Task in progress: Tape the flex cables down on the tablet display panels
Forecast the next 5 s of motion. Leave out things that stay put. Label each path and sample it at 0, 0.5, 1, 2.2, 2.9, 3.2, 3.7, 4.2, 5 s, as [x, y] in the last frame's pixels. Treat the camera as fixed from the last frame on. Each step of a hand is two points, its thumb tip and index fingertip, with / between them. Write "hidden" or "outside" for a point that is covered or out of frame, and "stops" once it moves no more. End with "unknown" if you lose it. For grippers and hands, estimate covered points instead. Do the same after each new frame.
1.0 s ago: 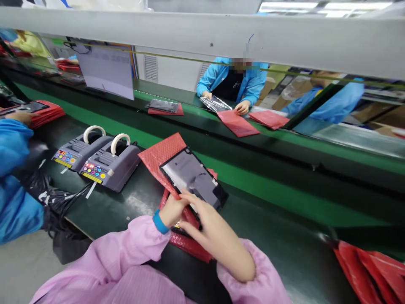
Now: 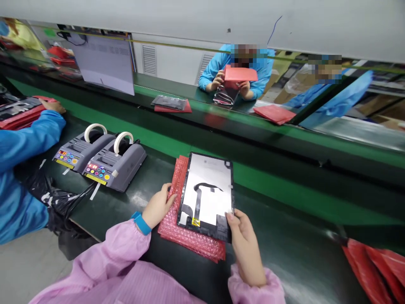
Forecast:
tablet display panel with flex cable: [207, 196] [198, 198] stops
white tape strip: [95, 192] [95, 192] [47, 175] [229, 202] [191, 187] stops
left hand: [175, 194]/[174, 186] [133, 209]/[137, 204] [59, 181]/[65, 184] [184, 205]/[198, 200] [181, 194]/[188, 183] [181, 194]/[187, 182] [185, 193]/[186, 182] [187, 192]/[184, 181] [187, 192]/[183, 177]
right hand: [229, 212]/[228, 210] [227, 215]/[225, 219] [232, 215]/[232, 219] [236, 200]/[236, 205] [187, 188]/[190, 193] [186, 186]/[189, 191] [187, 185]/[189, 189] [188, 185]/[190, 189] [191, 176]/[195, 166]

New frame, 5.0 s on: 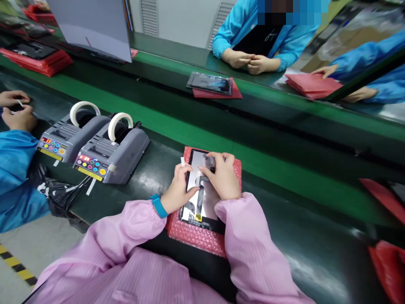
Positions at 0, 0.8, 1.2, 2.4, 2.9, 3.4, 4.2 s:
stack of red bubble bags: [204, 203] [204, 203] [204, 203] [204, 203] [210, 209] [225, 142] [161, 115]
tablet display panel with flex cable: [205, 190] [205, 190] [205, 190] [205, 190] [211, 194] [220, 132] [153, 106]
red bubble bag: [205, 200] [205, 200] [205, 200] [205, 200] [210, 206] [225, 139] [159, 112]
tablet display panel with flex cable: hidden outside outside outside outside outside [356, 169]
red bubble bag: [387, 198] [387, 198] [387, 198] [387, 198] [387, 198] [387, 198] [348, 176]
white tape strip: [183, 161] [229, 172] [223, 171] [214, 173] [210, 172] hidden hidden
left hand: [196, 187]/[193, 171] [209, 191]/[215, 180] [212, 188]/[217, 179] [204, 180]/[211, 176] [187, 189]/[182, 172] [217, 153]/[196, 141] [231, 166]/[231, 162]
right hand: [201, 168]/[207, 157] [237, 172]/[233, 177] [230, 170]/[228, 177] [219, 173]/[229, 175] [227, 191]/[221, 196] [227, 125]/[229, 122] [314, 181]/[310, 169]

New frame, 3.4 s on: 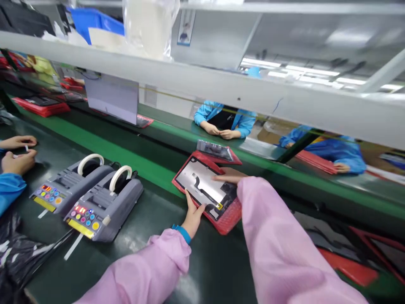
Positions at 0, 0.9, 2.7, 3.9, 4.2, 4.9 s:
stack of red bubble bags: [210, 195] [129, 162] stops
tablet display panel with flex cable: [206, 187] [126, 156] stops
red bubble bag: [210, 193] [129, 160] stops
tablet display panel with flex cable: [326, 236] [316, 226] [235, 302] [184, 267] [184, 263] [179, 257]
red bubble bag: [335, 258] [310, 233] [182, 256] [181, 265] stops
white tape strip: [73, 247] [73, 247] [73, 247] [74, 245] [56, 235] [104, 240]
left hand: [205, 206]/[186, 191] [218, 220]/[219, 216] [165, 236]/[160, 220] [67, 242]/[91, 246] [56, 241]/[58, 255] [109, 259]/[118, 249]
right hand: [210, 180]/[212, 176] [294, 238]/[286, 225] [256, 288]/[246, 271] [199, 249]/[203, 243] [194, 247]/[205, 244] [191, 267]/[194, 252]

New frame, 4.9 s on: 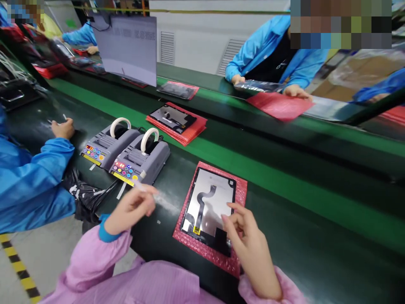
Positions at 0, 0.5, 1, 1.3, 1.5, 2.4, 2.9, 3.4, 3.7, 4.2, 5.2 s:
tablet display panel with flex cable: [209, 210] [209, 210] [209, 210] [209, 210] [209, 210] [209, 210] [209, 210] [209, 210] [209, 210] [209, 210] [218, 203]
red bubble bag: [210, 216] [210, 216] [210, 216] [210, 216] [210, 216] [210, 216] [210, 216] [210, 216] [210, 216] [210, 216] [218, 207]
white tape strip: [146, 188] [187, 217] [206, 201] [208, 202] [206, 200] [199, 194] [201, 197] [201, 196] hidden hidden hidden
white tape strip: [121, 191] [121, 191] [46, 173] [64, 163] [102, 181] hidden hidden hidden [223, 188] [215, 190] [212, 185]
left hand: [152, 203]/[157, 196] [185, 228]/[182, 233] [86, 169]/[66, 160] [92, 164]/[70, 155] [135, 192]/[134, 178] [181, 208]/[200, 198] [182, 212]/[202, 203] [184, 211]/[196, 191] [197, 200]/[207, 191] [207, 204]/[215, 195] [205, 201]/[214, 191]
right hand: [224, 216]/[226, 206] [190, 219]/[188, 216] [211, 206]/[211, 204] [216, 208]/[215, 204] [220, 217]/[220, 206] [200, 191]/[200, 194] [202, 188]/[201, 191] [206, 192]/[205, 193] [226, 188]/[225, 195] [214, 185]/[215, 193] [232, 195]/[232, 193]

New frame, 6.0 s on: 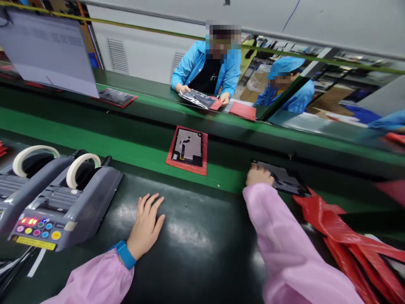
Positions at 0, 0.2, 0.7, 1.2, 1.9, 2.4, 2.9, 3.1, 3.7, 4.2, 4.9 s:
tablet display panel with flex cable: [282, 179] [275, 175] [252, 186] [220, 200] [145, 238] [170, 251] [188, 243] stops
red bubble bag: [318, 211] [327, 211] [313, 236] [294, 273] [216, 259] [207, 245] [187, 247] stops
white tape strip: [37, 263] [37, 263] [37, 263] [37, 263] [37, 263] [37, 263] [37, 263] [37, 263] [39, 255] outside [186, 274]
white tape strip: hidden hidden hidden hidden hidden hidden hidden hidden hidden [40, 253] [113, 239]
left hand: [159, 214]/[164, 199] [160, 214]/[163, 201] [163, 214]/[165, 202] [227, 214]/[221, 202] [120, 218]/[130, 211] [153, 226]/[162, 229] [174, 233]/[170, 220] [146, 265]/[151, 252] [30, 271]/[45, 269] outside [173, 294]/[186, 291]
right hand: [251, 170]/[248, 164] [288, 186]/[278, 180] unknown

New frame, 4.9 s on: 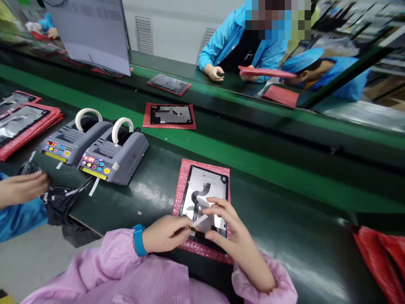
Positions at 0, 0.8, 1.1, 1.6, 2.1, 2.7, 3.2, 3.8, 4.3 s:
white tape strip: [201, 220] [197, 189] [196, 189] [194, 198] hidden hidden hidden hidden hidden
white tape strip: [139, 190] [181, 194] [190, 200] [190, 211] [190, 203] [212, 193] [207, 189] stops
left hand: [189, 232]/[199, 233] [174, 211]/[187, 207] [179, 215]/[193, 213] [183, 221]/[194, 219] [178, 209]/[191, 204] [198, 203]/[207, 192] [199, 200]/[207, 192] [202, 199]/[208, 190] [203, 209]/[207, 195]
right hand: [205, 229]/[203, 216] [193, 191]/[194, 194] [194, 190]/[194, 193] [193, 185]/[196, 186] [196, 193]/[195, 193] [221, 190]/[214, 195] [215, 186]/[208, 192] [210, 198]/[211, 187] [229, 209]/[225, 211]

